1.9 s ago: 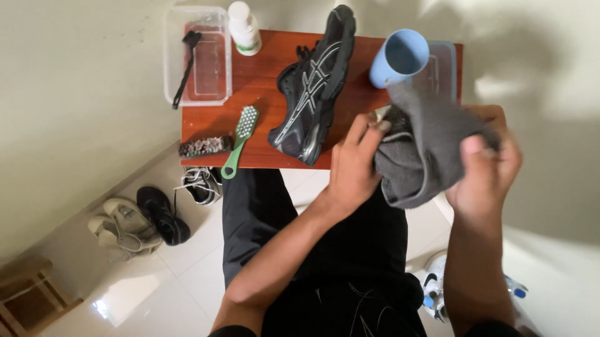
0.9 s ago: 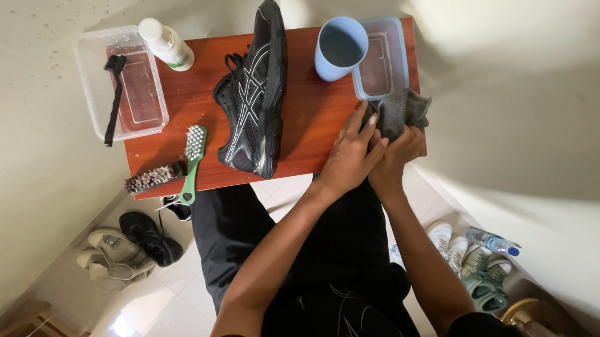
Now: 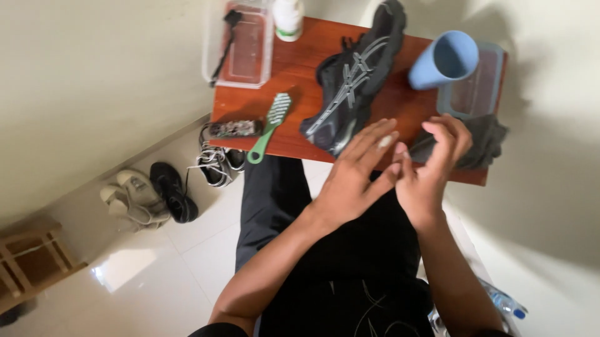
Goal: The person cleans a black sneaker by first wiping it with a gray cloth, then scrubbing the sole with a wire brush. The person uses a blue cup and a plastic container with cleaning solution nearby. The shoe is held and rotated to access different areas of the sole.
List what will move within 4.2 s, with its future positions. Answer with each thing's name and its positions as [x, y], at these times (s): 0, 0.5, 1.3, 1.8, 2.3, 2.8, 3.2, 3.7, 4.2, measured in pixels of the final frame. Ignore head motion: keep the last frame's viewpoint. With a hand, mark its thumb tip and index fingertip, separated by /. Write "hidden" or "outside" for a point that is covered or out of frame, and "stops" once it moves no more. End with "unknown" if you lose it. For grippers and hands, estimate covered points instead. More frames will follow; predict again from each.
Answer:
green-handled brush: [270, 126] [270, 126] [270, 126] [274, 107] [278, 127] [236, 79] [238, 64] [240, 48] [239, 52]
dark wooden scrub brush: [234, 129] [234, 129] [243, 118] [253, 118] [267, 112] [267, 68] [272, 60] [274, 59] [314, 80]
left hand: [402, 168]/[400, 132] [256, 160]/[252, 142] [254, 152]/[240, 145] [267, 145]/[258, 144] [275, 149]/[268, 147] [226, 99]/[227, 93] [230, 89]/[236, 72] [253, 80]/[239, 75] [293, 89]/[275, 55]
right hand: [399, 139]/[423, 125] [266, 145]/[259, 122] [252, 134]/[255, 110] [259, 134]/[270, 109] [269, 129]/[284, 105] [260, 92]/[275, 72] [267, 84]/[282, 69] [272, 81]/[284, 64] [316, 101]/[333, 78]

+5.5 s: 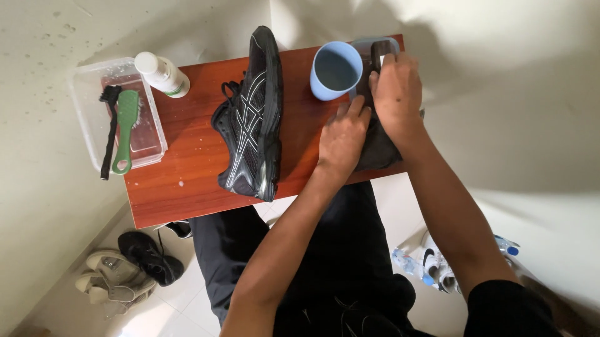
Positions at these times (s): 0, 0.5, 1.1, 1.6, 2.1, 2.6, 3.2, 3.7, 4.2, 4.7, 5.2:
black sneaker with white stripes: [251, 117] [251, 117] [251, 117] [253, 119] [233, 130] [228, 132] [229, 121] [229, 124] [235, 119] [240, 116] [239, 123]
dark wooden scrub brush: [380, 62] [371, 71] [416, 64] [346, 131] [249, 168] [221, 177] [186, 193] [189, 188] [171, 176] [173, 177] [205, 190]
left hand: [354, 117]/[361, 122] [359, 116]/[363, 120] [354, 153]/[351, 140] [275, 191]/[241, 162] [194, 192]/[185, 166] [244, 229]/[183, 174] [240, 202]/[181, 168] [242, 203]/[186, 166] [242, 204]/[192, 170] [249, 200]/[198, 164] [246, 205]/[196, 165]
right hand: [374, 73]/[386, 71] [372, 80]/[380, 82] [417, 80]/[410, 57] [356, 143]/[338, 107] [262, 173]/[252, 144] [231, 185]/[222, 153] [197, 202]/[170, 176] [200, 197]/[175, 169] [184, 186]/[157, 161] [184, 187]/[156, 160] [219, 201]/[196, 178]

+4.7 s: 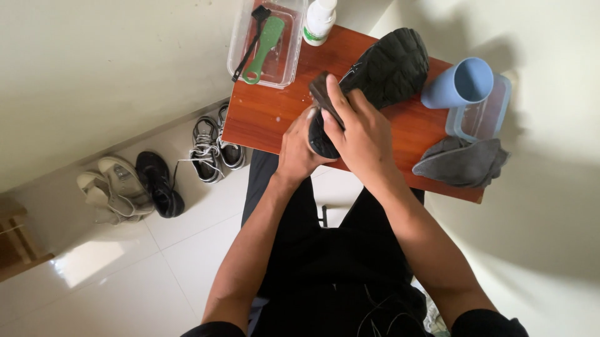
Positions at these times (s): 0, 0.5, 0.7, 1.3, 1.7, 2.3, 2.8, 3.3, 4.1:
dark wooden scrub brush: [327, 99] [340, 124] [325, 103] [326, 87] [362, 125] [359, 113] [348, 106] [347, 123] [335, 113]
left hand: [348, 157]/[323, 104] [349, 158]/[325, 103] [346, 156]/[320, 106] [345, 158]/[322, 106] [349, 155]/[324, 103] [354, 154]/[334, 112] [351, 155]/[328, 109] [353, 154]/[325, 105] [346, 153]/[318, 104]
right hand: [326, 113]/[328, 77] [343, 141]/[343, 109] [324, 114]/[321, 85] [328, 102]/[329, 68] [361, 137]/[363, 105] [355, 127]/[364, 90] [344, 117]/[354, 81] [350, 144]/[355, 110] [334, 125]/[336, 92]

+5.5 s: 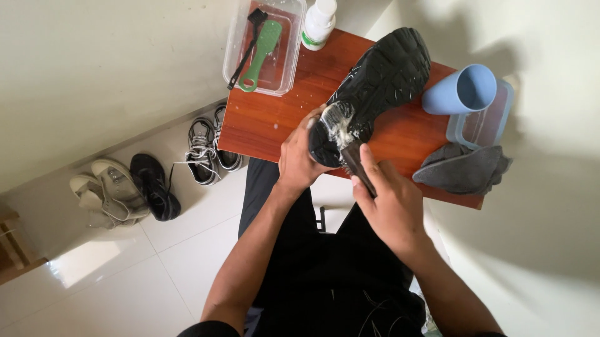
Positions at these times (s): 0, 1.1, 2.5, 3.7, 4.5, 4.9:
dark wooden scrub brush: [358, 167] [365, 153] [361, 167] [361, 175] [352, 133] [364, 177]
left hand: [353, 162]/[322, 114] [351, 161]/[321, 114] [349, 160]/[316, 107] [351, 162]/[321, 113] [348, 165]/[322, 111] [342, 165]/[316, 110]
right hand: [355, 180]/[361, 145] [361, 161]/[370, 128] [360, 179]/[364, 147] [357, 186]/[366, 155] [351, 144]/[361, 111] [360, 189]/[369, 157]

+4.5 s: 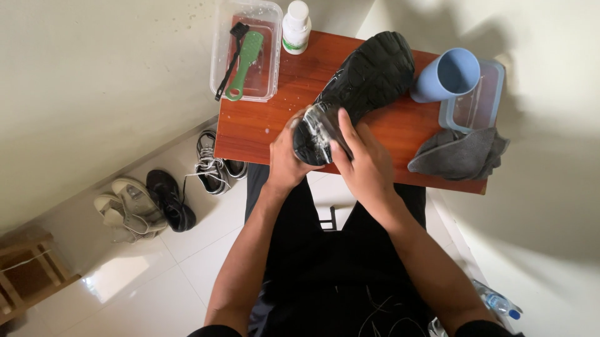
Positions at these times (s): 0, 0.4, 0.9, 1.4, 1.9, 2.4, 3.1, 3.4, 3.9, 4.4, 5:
dark wooden scrub brush: [334, 131] [351, 172] [339, 155] [327, 126] [324, 144] [342, 128] [328, 145] [325, 151] [345, 127] [334, 141] [350, 128]
left hand: [336, 163]/[307, 113] [332, 163]/[302, 112] [336, 162]/[304, 111] [337, 162]/[306, 114] [337, 152]/[308, 118] [338, 159]/[310, 119] [336, 155]/[310, 119] [333, 151]/[308, 118] [338, 157]/[309, 116] stops
right hand: [334, 142]/[340, 109] [348, 184]/[353, 152] [338, 165]/[342, 133] [326, 142]/[339, 101] [304, 163]/[321, 136] [324, 136]/[341, 117] [313, 155]/[328, 134] [305, 162]/[319, 141] [327, 135]/[345, 115] [316, 155]/[329, 132] [334, 138]/[348, 116]

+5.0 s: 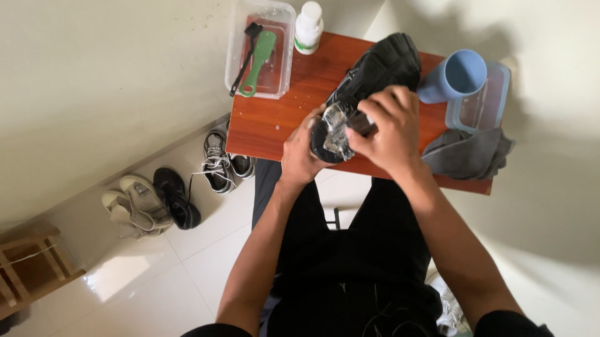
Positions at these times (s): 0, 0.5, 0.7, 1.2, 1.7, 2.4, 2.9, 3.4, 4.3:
dark wooden scrub brush: [362, 123] [338, 147] [355, 130] [338, 146] [360, 122] [337, 141] [361, 118] [339, 148] [358, 119]
right hand: [347, 132]/[360, 111] [322, 160]/[336, 136] [338, 137]/[352, 117] [321, 158]/[334, 135] [343, 128]/[360, 111] [324, 154]/[337, 131] [344, 126]/[362, 110] [323, 159]/[335, 137] [343, 125]/[361, 109]

